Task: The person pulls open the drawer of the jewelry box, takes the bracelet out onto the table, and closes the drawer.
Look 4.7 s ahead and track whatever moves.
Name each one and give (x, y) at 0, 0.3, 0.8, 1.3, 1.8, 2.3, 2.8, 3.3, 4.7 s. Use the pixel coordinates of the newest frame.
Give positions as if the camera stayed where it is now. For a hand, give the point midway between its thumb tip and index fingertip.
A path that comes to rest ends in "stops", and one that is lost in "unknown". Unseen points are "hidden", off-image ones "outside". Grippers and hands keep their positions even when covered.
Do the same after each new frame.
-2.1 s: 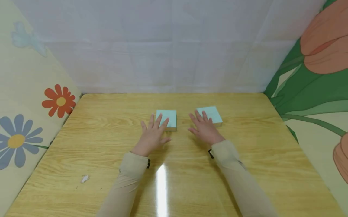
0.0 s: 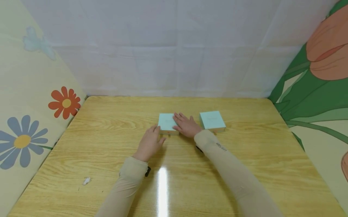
left hand: (163, 133) (162, 135) (168, 136) (171, 135) (172, 135) (172, 135) stops

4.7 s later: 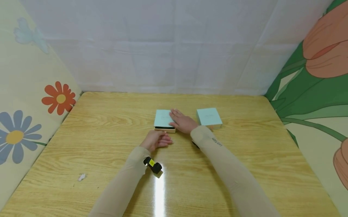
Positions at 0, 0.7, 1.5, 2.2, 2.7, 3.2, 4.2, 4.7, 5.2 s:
left hand: (168, 134) (168, 136) (168, 137) (168, 138) (168, 139) (168, 140) (168, 142) stops

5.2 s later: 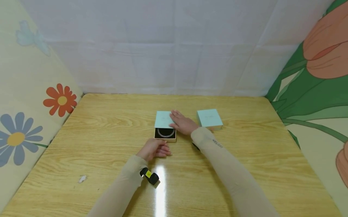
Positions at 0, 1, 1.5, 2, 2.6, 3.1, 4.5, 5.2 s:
left hand: (169, 146) (169, 147) (168, 148) (169, 149) (168, 149) (168, 150) (169, 135) (172, 139)

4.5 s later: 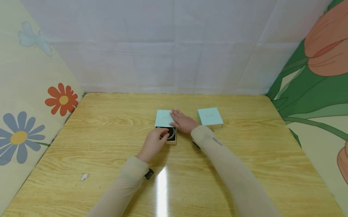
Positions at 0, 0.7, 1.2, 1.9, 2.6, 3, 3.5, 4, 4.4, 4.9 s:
pale purple bangle bracelet: (166, 133) (166, 133) (167, 132) (167, 132) (166, 131) (163, 128) (160, 129) (159, 128) (158, 128) (154, 126)
left hand: (170, 134) (173, 137) (173, 140) (170, 139) (168, 135) (166, 130) (159, 126) (155, 125) (153, 126) (149, 126)

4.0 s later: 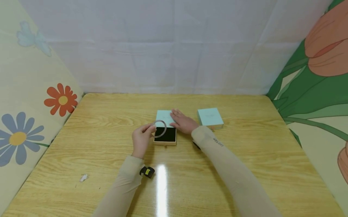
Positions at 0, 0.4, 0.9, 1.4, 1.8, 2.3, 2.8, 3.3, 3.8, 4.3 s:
pale purple bangle bracelet: (159, 128) (158, 129) (154, 127) (149, 125) (145, 125) (143, 125) (142, 126) stops
left hand: (155, 126) (153, 127) (149, 127) (144, 125) (141, 125) (138, 125) stops

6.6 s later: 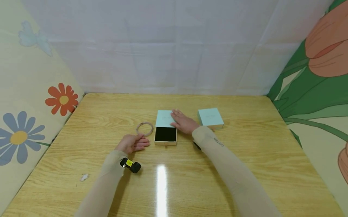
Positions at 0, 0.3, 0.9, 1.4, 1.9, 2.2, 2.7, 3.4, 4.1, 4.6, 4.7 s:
left hand: (145, 136) (145, 137) (146, 137) (151, 139) (156, 144) (157, 145) (162, 146) (169, 146) stops

